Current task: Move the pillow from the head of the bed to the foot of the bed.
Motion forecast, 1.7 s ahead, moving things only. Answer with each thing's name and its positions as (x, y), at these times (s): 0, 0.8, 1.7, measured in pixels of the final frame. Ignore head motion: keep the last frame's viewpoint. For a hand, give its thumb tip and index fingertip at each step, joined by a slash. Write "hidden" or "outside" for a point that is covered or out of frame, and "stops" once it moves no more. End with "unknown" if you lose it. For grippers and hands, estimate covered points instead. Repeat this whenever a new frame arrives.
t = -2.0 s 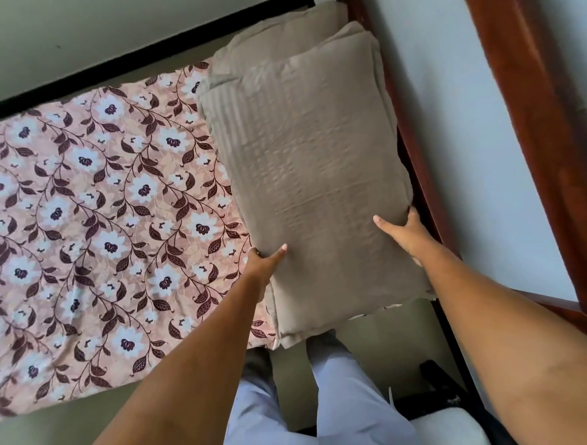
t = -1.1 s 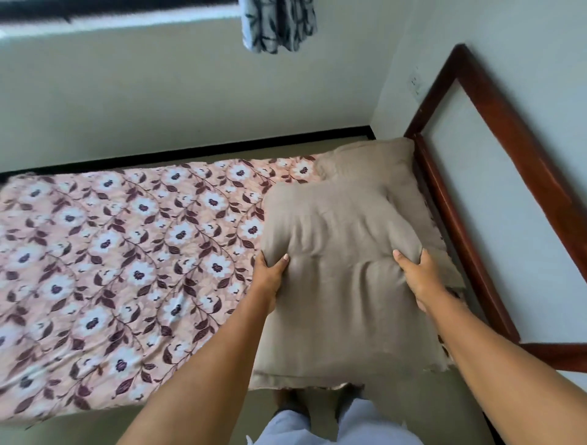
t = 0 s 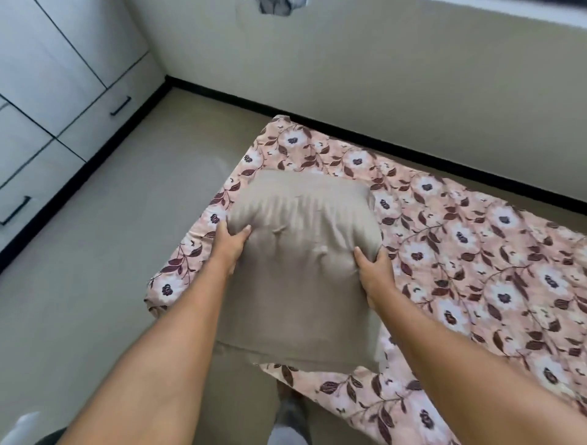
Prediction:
large grey-taupe striped pillow: (301, 261) (252, 254) (252, 254)
left hand: (252, 228)/(240, 221) (243, 278)/(225, 254) outside
right hand: (354, 249)/(363, 244) (267, 302)/(282, 272) outside

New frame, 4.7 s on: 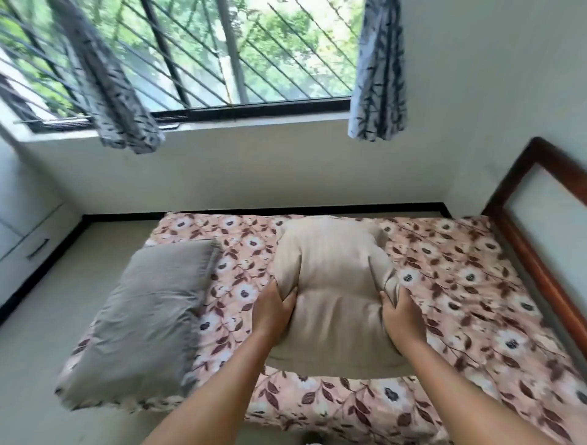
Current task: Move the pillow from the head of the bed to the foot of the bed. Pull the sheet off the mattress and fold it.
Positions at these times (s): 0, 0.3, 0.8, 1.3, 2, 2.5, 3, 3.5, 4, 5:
plump beige striped pillow: (335, 294) (258, 283) (183, 252) (177, 259) (177, 259) (177, 259) (177, 259) hidden hidden hidden
left hand: (297, 288)/(284, 292) (201, 277)/(192, 282) (120, 236)/(114, 243) (141, 273)/(131, 265) (165, 280)/(162, 266) (260, 331)/(265, 306) (408, 404)/(412, 366) (518, 380)/(506, 348) (578, 368)/(553, 339) (517, 393)/(509, 361)
right hand: (383, 295)/(391, 306) (280, 271)/(285, 279) (176, 231)/(179, 234) (149, 285)/(167, 265) (163, 276)/(181, 261) (263, 334)/(289, 319) (424, 412)/(459, 410) (542, 400)/(574, 406) outside outside

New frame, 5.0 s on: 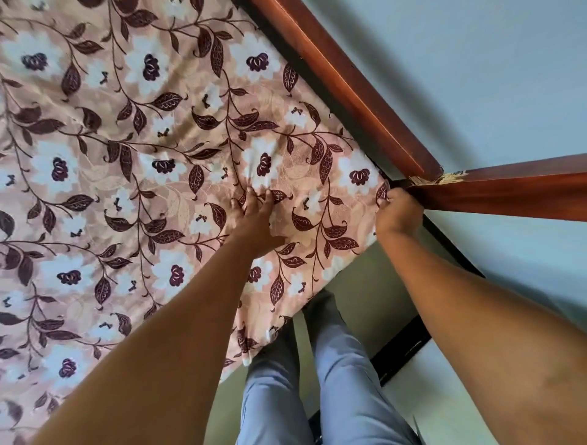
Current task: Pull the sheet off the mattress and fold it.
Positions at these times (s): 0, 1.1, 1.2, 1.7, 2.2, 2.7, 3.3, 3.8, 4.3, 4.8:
left hand: (290, 238)/(268, 189) (184, 214)/(161, 185) (189, 212)/(162, 181) (150, 64)/(108, 1) (156, 32)/outside (113, 14)/(121, 16) (129, 165)/(122, 165) (82, 265)/(41, 245) outside outside
right hand: (389, 204)/(386, 198) (228, 216)/(231, 205) (226, 195)/(231, 178) (225, 70)/(181, 3) (237, 59)/(185, 3) (227, 66)/outside (213, 108)/(191, 74) (113, 212)/(108, 151) outside outside

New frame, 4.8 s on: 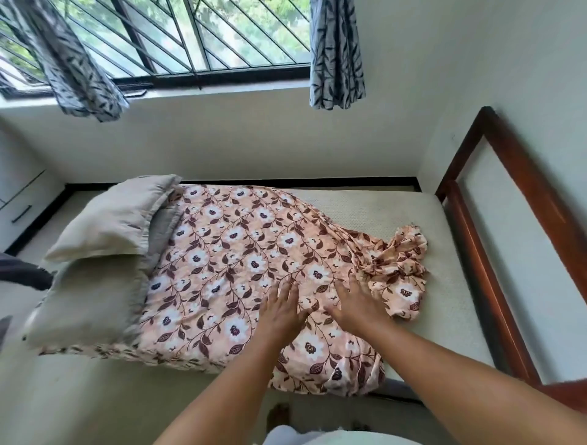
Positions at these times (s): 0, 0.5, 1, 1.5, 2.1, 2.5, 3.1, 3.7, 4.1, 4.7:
pink floral bed sheet: (252, 275) (252, 275) (252, 275) (252, 275) (256, 272) (241, 266) (232, 268) (234, 265) (252, 256) (252, 256)
left hand: (310, 306)/(292, 281) (260, 303)/(253, 278) (301, 288)/(298, 265) (348, 287)/(341, 271) (334, 289)/(324, 269) (293, 269)/(295, 262) (291, 262)/(280, 241) (262, 271)/(256, 261) (210, 285)/(201, 269) (103, 278)/(97, 268)
right hand: (326, 304)/(338, 277) (270, 302)/(290, 280) (338, 291)/(361, 280) (372, 298)/(397, 290) (343, 282)/(342, 280) (299, 259)/(299, 257) (299, 235)/(294, 233) (276, 267)/(280, 263) (215, 275)/(239, 263) (102, 272)/(127, 249)

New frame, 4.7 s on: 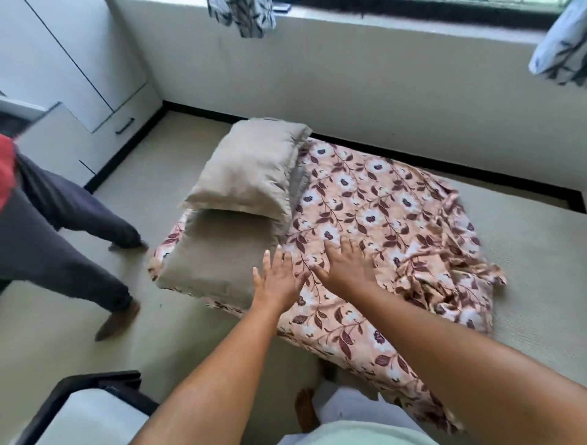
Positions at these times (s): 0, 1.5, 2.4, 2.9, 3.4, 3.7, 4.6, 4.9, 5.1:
plump beige striped pillow: (252, 170) (263, 169) (249, 164) (267, 189) (299, 247) (305, 232) outside outside outside
left hand: (305, 269)/(286, 249) (239, 220)/(225, 200) (226, 199)/(212, 186) (224, 195)/(224, 204) (257, 255)/(254, 263) (267, 222)/(264, 224) outside/(567, 211) outside (577, 317)/(560, 312)
right hand: (310, 264)/(327, 236) (255, 219)/(271, 210) (252, 198)/(259, 189) (277, 195)/(303, 205) (330, 268)/(336, 281) (339, 245)/(351, 254) outside outside outside

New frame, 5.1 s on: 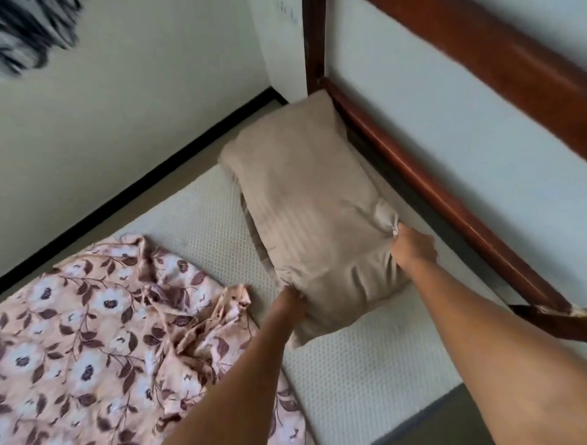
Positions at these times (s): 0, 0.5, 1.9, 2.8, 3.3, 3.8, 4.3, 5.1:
large grey-taupe striped pillow: outside outside outside outside outside outside outside (353, 307)
left hand: (302, 298)/(293, 297) (296, 336)/(268, 306) outside outside outside outside outside outside
right hand: (398, 233)/(397, 229) (329, 277)/(344, 246) outside outside outside outside outside (513, 441)/(515, 389)

